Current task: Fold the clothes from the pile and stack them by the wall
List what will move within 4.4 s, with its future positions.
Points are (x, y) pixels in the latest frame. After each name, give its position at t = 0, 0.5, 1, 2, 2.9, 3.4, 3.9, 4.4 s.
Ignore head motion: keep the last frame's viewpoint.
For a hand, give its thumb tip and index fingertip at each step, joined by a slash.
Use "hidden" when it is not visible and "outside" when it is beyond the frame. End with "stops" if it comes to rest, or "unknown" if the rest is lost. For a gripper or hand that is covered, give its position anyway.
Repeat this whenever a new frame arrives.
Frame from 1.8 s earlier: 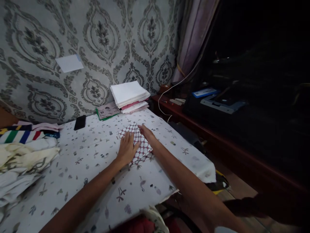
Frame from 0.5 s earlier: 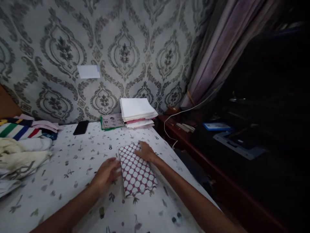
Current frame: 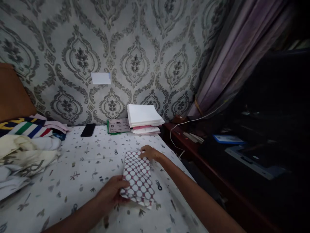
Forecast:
red and white patterned cloth: (138, 178) (116, 140) (117, 123) (118, 123) (116, 125) stops
cream Ray-Ban print shirt: (24, 154) (24, 154) (24, 154) (24, 154) outside (63, 177) (74, 202) (53, 179)
left hand: (131, 183)/(131, 178) (106, 139)/(104, 134) (113, 121)/(112, 116) (89, 157)/(94, 153) outside (76, 187)/(73, 181) (65, 195)/(69, 197) unknown
right hand: (140, 157)/(142, 155) (130, 132)/(131, 131) (123, 120)/(121, 119) (115, 129)/(116, 127) (101, 169)/(100, 167) (100, 160)/(98, 165) (97, 168)/(97, 164) (112, 141)/(114, 139)

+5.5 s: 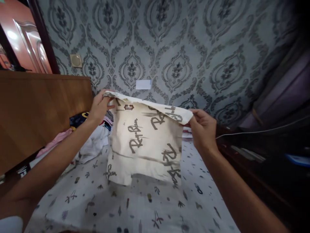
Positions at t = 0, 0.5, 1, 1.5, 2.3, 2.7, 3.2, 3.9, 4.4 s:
cream Ray-Ban print shirt: (145, 139) (154, 111) (143, 170) (144, 173) (145, 169) (144, 168) (141, 175) (143, 177) (143, 176)
left hand: (111, 93)/(113, 93) (104, 91)/(99, 68) (127, 134)/(125, 127) (118, 166)/(112, 167) (115, 169)/(116, 165) (110, 193)/(120, 195) (133, 161)/(137, 159) (131, 146)/(132, 144) (133, 132)/(133, 133)
right hand: (184, 112)/(184, 113) (229, 106)/(230, 106) (169, 135)/(172, 141) (175, 180)/(179, 179) (177, 187)/(177, 179) (147, 203)/(142, 189) (145, 172)/(140, 165) (166, 152)/(166, 149) (171, 148)/(168, 146)

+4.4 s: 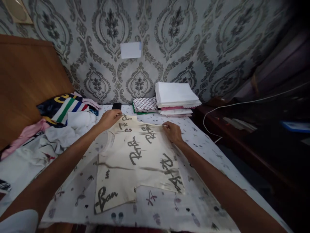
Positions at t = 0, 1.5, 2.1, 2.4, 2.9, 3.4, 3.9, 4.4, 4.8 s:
cream Ray-Ban print shirt: (137, 159) (136, 163) (135, 162) (136, 161) (137, 146) stops
left hand: (121, 115)/(122, 116) (122, 134)/(119, 126) (93, 174)/(107, 171) unknown
right hand: (165, 127)/(162, 125) (147, 134)/(149, 127) (178, 191)/(170, 171) (178, 189)/(171, 185) (166, 145)/(167, 149) (168, 149)/(172, 155) (170, 151)/(171, 152) (162, 152)/(163, 145) (168, 158)/(171, 163)

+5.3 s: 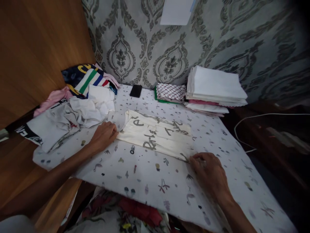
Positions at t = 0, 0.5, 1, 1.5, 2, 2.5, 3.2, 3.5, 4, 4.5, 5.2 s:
cream Ray-Ban print shirt: (155, 135) (155, 135) (156, 132) (158, 134) (158, 135) (154, 134) (158, 133) (175, 138) (178, 142) (179, 142) (172, 140)
left hand: (119, 132)/(117, 134) (138, 161)/(141, 142) (145, 135)/(144, 132) (146, 134)/(147, 122) (178, 121)/(178, 122) (146, 109)/(146, 108) (135, 108)/(132, 107) (163, 103)/(161, 99) (197, 124)/(190, 125) (199, 122)/(194, 121) (173, 126)/(173, 121)
right hand: (191, 156)/(192, 157) (170, 158)/(168, 143) (165, 147)/(162, 137) (180, 150)/(183, 137) (201, 156)/(201, 155) (187, 155)/(185, 150) (131, 137)/(128, 135) (160, 142)/(161, 142) (197, 154)/(193, 156) (197, 154)/(196, 154) (180, 129)/(178, 124)

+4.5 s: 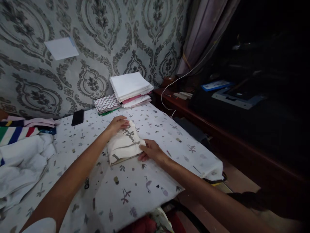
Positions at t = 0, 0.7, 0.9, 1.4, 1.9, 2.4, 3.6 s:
cream Ray-Ban print shirt: (125, 144) (123, 144) (124, 143) (124, 144) (122, 143) (121, 142) (110, 147)
left hand: (129, 119)/(127, 120) (115, 134)/(115, 129) (110, 128)/(109, 129) (110, 129)/(109, 130) (116, 163)/(115, 161) (107, 167)/(115, 163) unknown
right hand: (137, 145)/(137, 146) (122, 132)/(122, 128) (121, 133)/(121, 127) (120, 134)/(120, 128) (120, 134)/(120, 128) (120, 134)/(120, 128) (121, 131)/(123, 128)

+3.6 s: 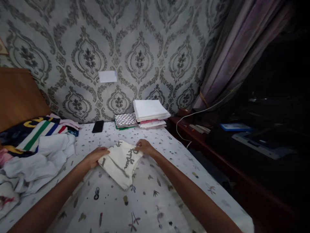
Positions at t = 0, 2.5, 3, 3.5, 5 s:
cream Ray-Ban print shirt: (121, 162) (128, 120) (126, 119) (127, 120) (124, 120)
white tank top with black text: (31, 167) (31, 167) (31, 167) (31, 167) (102, 176)
right hand: (135, 149)/(137, 147) (130, 110)/(130, 108) (124, 116)/(124, 113) (126, 119)/(126, 118) (115, 171)/(113, 168)

